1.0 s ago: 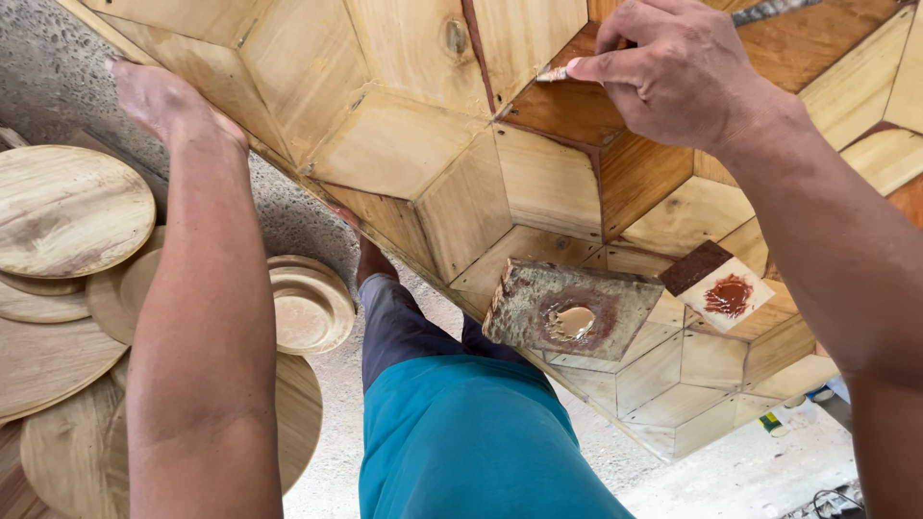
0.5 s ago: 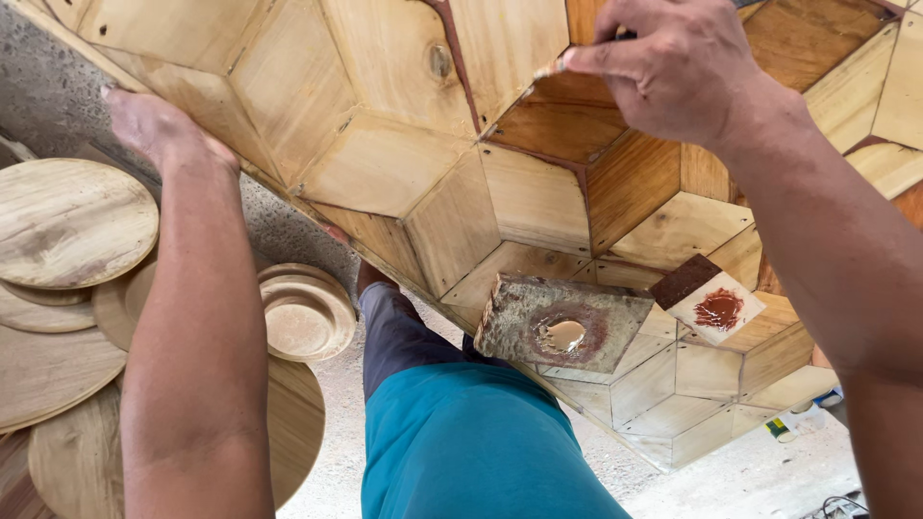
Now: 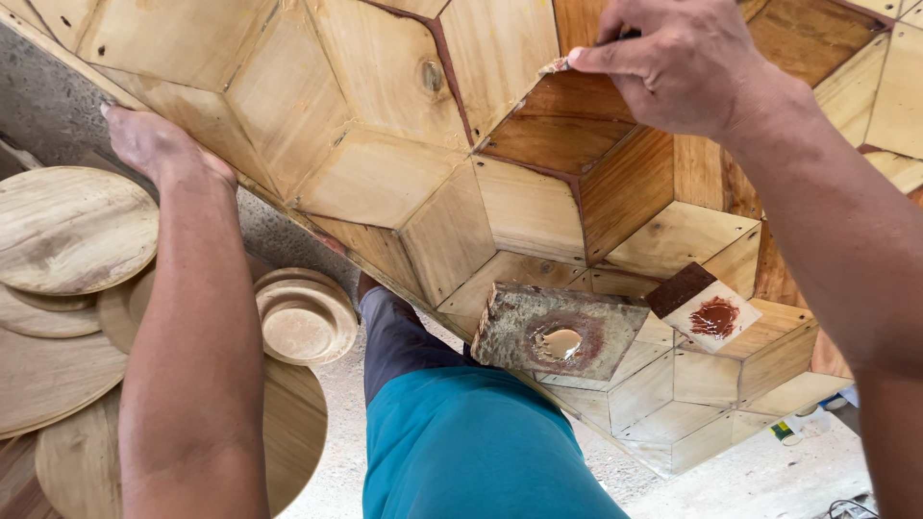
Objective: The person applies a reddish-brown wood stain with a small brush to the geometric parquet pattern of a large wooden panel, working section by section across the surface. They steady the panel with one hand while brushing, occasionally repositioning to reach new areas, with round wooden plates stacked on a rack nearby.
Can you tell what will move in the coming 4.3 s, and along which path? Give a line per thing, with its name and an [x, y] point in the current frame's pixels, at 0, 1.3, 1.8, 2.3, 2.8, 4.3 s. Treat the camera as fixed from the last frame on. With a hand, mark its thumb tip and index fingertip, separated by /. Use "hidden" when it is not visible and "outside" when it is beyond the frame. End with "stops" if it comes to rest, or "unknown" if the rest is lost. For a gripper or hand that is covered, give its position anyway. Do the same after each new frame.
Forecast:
small brush-like applicator tool: [620, 37] [529, 148] [627, 106] [594, 380] [514, 399] [549, 21]
left hand: [101, 102]/[132, 60] [103, 107]/[130, 92] [111, 107]/[138, 100] [113, 70]/[131, 66] [154, 123]/[131, 120] [119, 95]/[142, 84]
right hand: [614, 54]/[589, 69] [536, 158]/[522, 139] [589, 101]/[568, 97] [586, 378]/[594, 352] [510, 404]/[517, 390] [553, 39]/[557, 10]

